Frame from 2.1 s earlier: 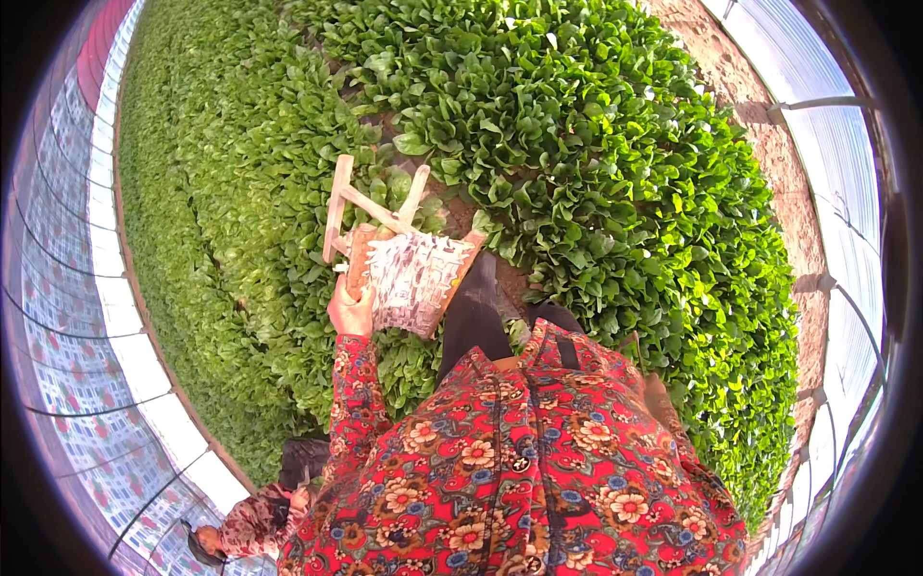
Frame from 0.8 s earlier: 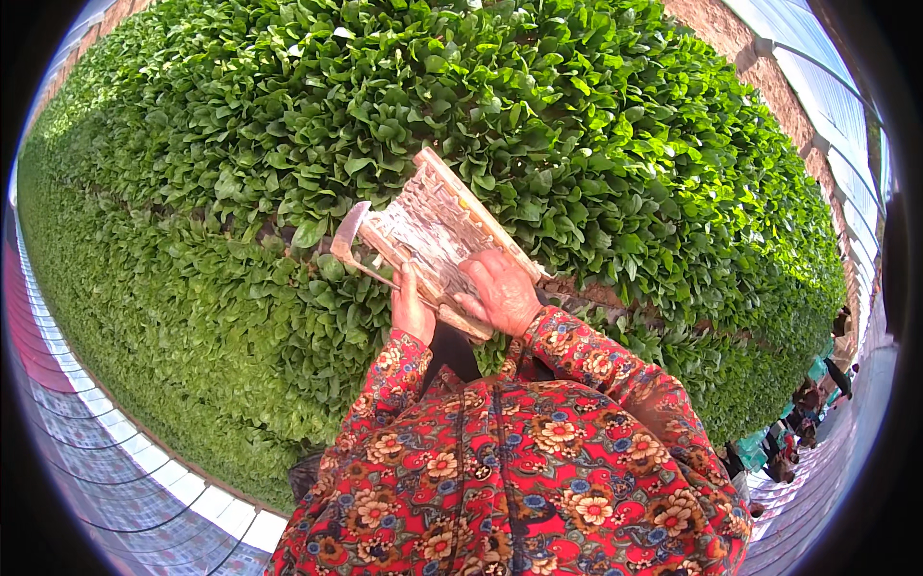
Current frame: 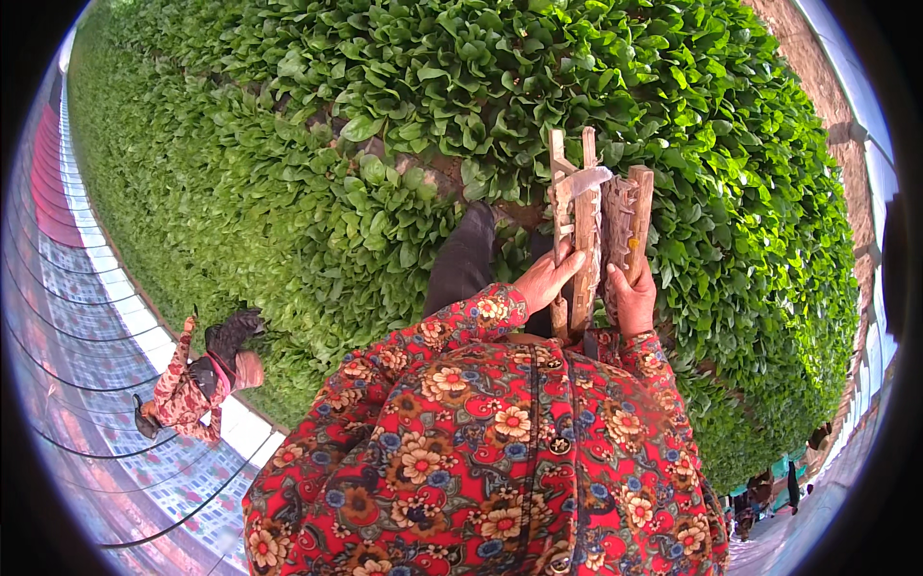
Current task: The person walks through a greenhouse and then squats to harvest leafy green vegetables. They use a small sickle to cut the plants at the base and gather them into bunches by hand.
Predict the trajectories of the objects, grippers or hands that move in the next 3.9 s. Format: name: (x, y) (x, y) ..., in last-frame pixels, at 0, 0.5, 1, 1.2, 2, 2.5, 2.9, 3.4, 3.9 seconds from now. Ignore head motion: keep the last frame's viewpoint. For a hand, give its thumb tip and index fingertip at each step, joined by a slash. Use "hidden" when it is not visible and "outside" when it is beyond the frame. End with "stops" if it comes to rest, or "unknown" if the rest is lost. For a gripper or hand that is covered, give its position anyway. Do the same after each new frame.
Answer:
wooden folding stool with woven seat: (598, 238) (594, 255) (514, 264) (492, 263) (478, 254) (473, 255) (474, 254) (472, 243) (473, 246)
small sickle with wooden handle: (562, 238) (497, 253) (387, 248) (386, 241) (383, 239) (384, 240) (388, 238) stops
left hand: (581, 255)/(581, 236) (515, 256)/(529, 256) (398, 231)/(408, 230) (396, 224)/(406, 223) (398, 223)/(406, 218) (398, 223)/(404, 217) (401, 225)/(408, 218) (409, 219)/(416, 212) (402, 222)/(411, 217)
right hand: (611, 266)/(621, 253) (611, 305)/(631, 290) (515, 293)/(518, 285) (493, 285)/(490, 276) (482, 268)/(480, 261) (484, 266)/(479, 256) (482, 259)/(485, 253) (483, 244)/(494, 228) (487, 244)/(498, 228)

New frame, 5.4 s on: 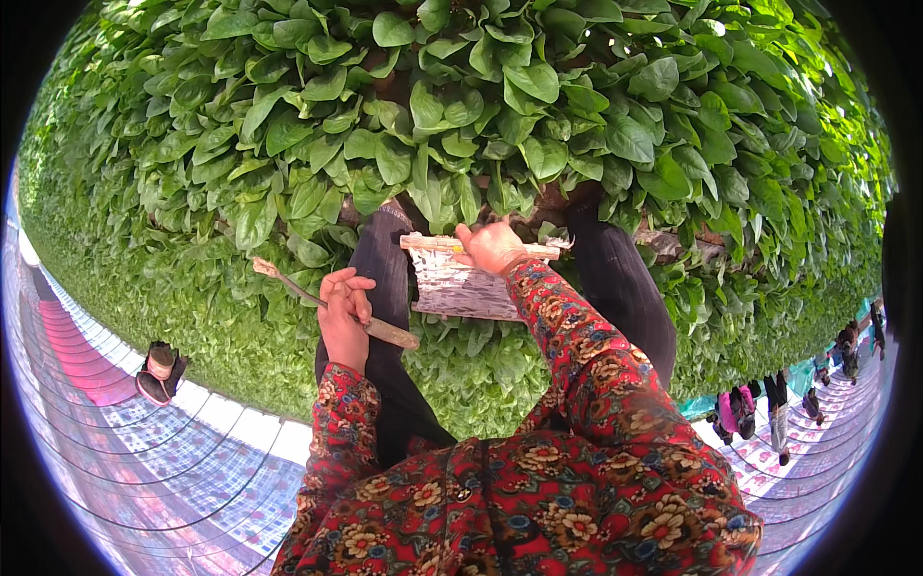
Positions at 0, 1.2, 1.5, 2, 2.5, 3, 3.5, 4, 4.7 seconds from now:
wooden folding stool with woven seat: (469, 274) (466, 267) (471, 275) (469, 274) (460, 266) (454, 255) (452, 247) (447, 238) (500, 278)
small sickle with wooden handle: (329, 307) (343, 260) (307, 214) (274, 176) (264, 144) (289, 137) (300, 152) (381, 115) (471, 150)
left hand: (335, 281)/(352, 272) (358, 239)/(377, 231) (326, 190)/(343, 182) (296, 145)/(313, 138) (291, 111)/(310, 99) (326, 107)/(349, 95) (330, 120)/(357, 106) (417, 114)/(424, 105) (474, 166)/(500, 142)
right hand: (456, 259)/(467, 234) (460, 260)/(473, 236) (466, 262)/(473, 236) (482, 263)/(493, 242) (484, 261)/(492, 239) (486, 265)/(490, 239) (484, 258)/(488, 229) (475, 248)/(485, 224) (510, 202)/(524, 193)

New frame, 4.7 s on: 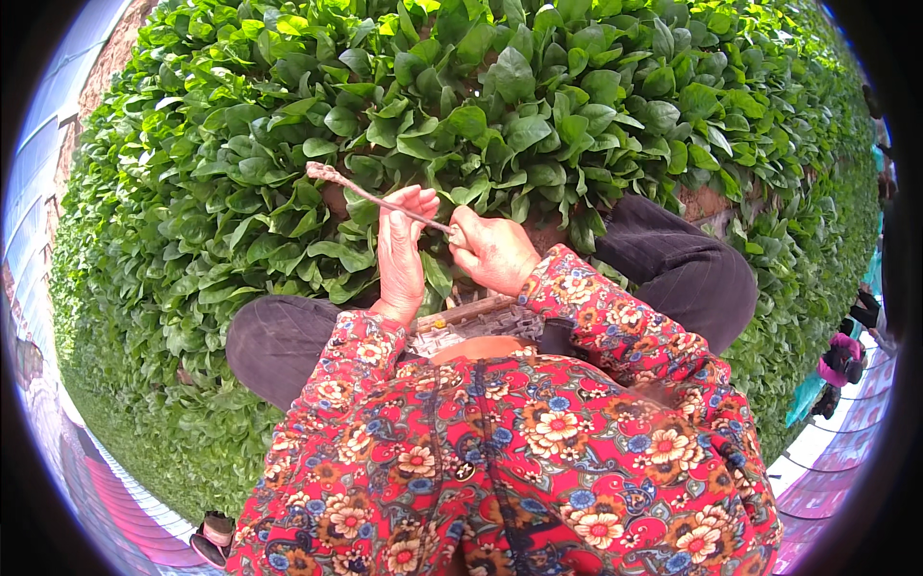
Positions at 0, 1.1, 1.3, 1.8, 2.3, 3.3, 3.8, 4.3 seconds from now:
small sickle with wooden handle: (397, 209) (547, 229) (540, 240) (531, 212) (529, 166) (547, 171) (539, 172) (536, 177)
bunch of spinach leaves: hidden hidden hidden hidden hidden (440, 128) (475, 138) (450, 130)
left hand: (389, 208)/(417, 192) (455, 187)/(456, 180) (464, 196)/(464, 190) (492, 233)/(484, 212) (501, 174)/(498, 163) (472, 141)/(472, 134) (519, 162)/(522, 158) (487, 157)/(487, 151)
right hand: (454, 245)/(462, 230) (578, 264)/(593, 252) (563, 267)/(576, 256) (555, 246)/(566, 235) (554, 222)/(568, 212) (552, 208)/(564, 204) (541, 212)/(554, 211) (543, 212)/(556, 201)

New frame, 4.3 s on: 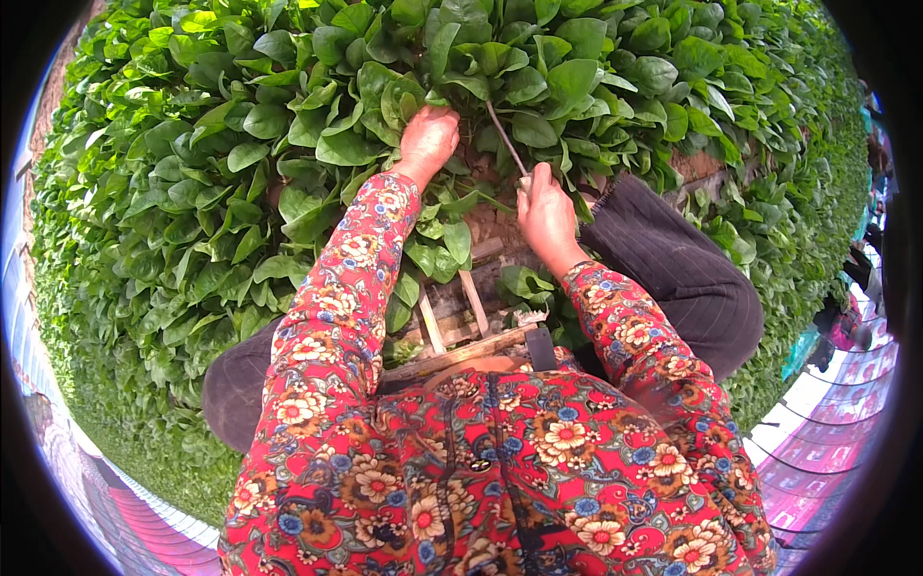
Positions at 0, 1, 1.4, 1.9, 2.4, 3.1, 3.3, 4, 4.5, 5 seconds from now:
small sickle with wooden handle: (512, 151) (502, 151) (499, 160) (490, 165) (493, 183) (493, 185) (495, 188) (510, 170) (490, 167) (479, 185)
bunch of spinach leaves: (407, 104) (395, 106) (396, 123) (393, 127) (393, 134) (391, 146) (391, 145) (390, 138) (385, 148) (387, 151)
left hand: (453, 130)/(451, 123) (446, 143)/(435, 116) (436, 143)/(434, 129) (441, 141)/(440, 132) (439, 146)/(437, 138) (428, 157)/(432, 146) (428, 157)/(433, 147) (420, 152)/(422, 142) (417, 149)/(416, 140) (410, 150)/(410, 142)
right hand: (523, 190)/(537, 177) (500, 181)/(512, 175) (490, 187)/(504, 179) (479, 187)/(490, 178) (481, 207)/(489, 201) (480, 207)/(493, 202) (483, 214)/(495, 210) (508, 210)/(518, 195) (484, 178)/(492, 170) (468, 191)/(473, 176)

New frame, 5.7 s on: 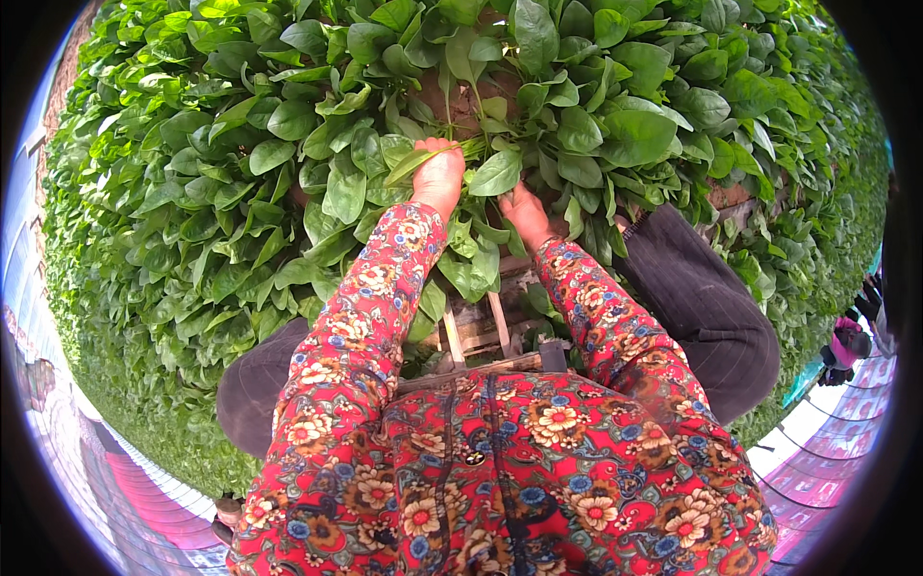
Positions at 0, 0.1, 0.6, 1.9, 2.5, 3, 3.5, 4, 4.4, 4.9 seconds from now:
small sickle with wooden handle: (511, 193) (512, 190) (513, 191) (535, 169) (535, 187) (522, 199) (535, 219) (529, 198) (533, 207) (529, 229)
left hand: (450, 158)/(450, 154) (448, 158)/(448, 155) (451, 159)/(450, 158) (451, 174)/(459, 159) (475, 176)/(454, 152) (440, 179)/(469, 146) (435, 176)/(445, 144) (440, 180)/(455, 157) stops
right hand: (500, 196)/(508, 182) (500, 199)/(508, 185) (506, 205)/(512, 194) (528, 201)/(538, 190) (536, 214)/(545, 204) (520, 219)/(530, 212) (532, 237)/(543, 221) (534, 225)/(544, 205) (535, 233)/(544, 214) (533, 263)/(539, 246)

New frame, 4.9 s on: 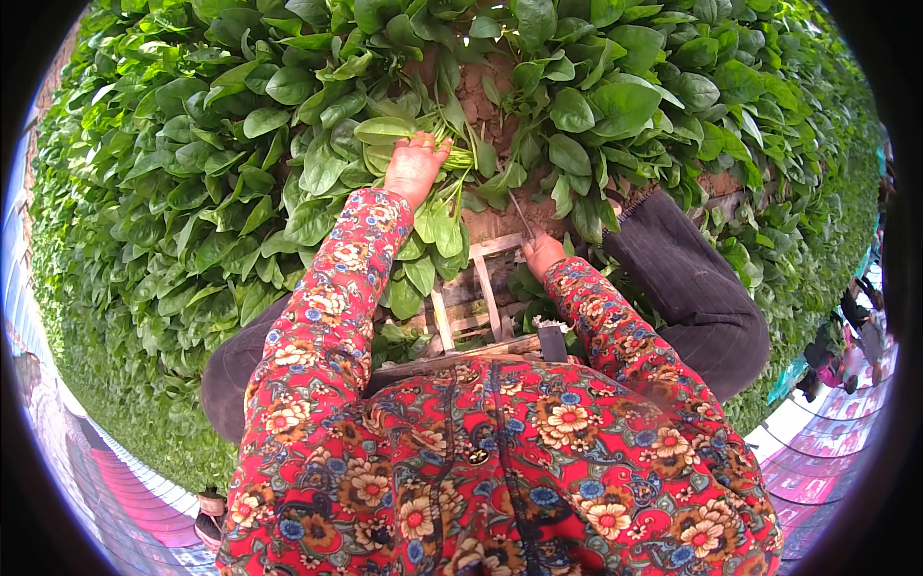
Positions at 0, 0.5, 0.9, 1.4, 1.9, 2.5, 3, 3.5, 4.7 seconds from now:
small sickle with wooden handle: (519, 213) (513, 172) (503, 189) (516, 179) (513, 208) (499, 168) (502, 196) (505, 172) (505, 175)
left hand: (426, 160)/(447, 139) (428, 161)/(433, 137) (425, 163)/(430, 140) (425, 160)/(430, 141) (425, 159)/(430, 137) (426, 159)/(431, 145) (422, 156)/(425, 143) stops
right hand: (523, 246)/(529, 230) (506, 200)/(515, 196) (498, 210)/(506, 202) (517, 208)/(527, 195) (521, 237)/(528, 221) (494, 188)/(506, 181) (502, 224)/(510, 214) (499, 198)/(509, 188) (489, 209)/(496, 206)

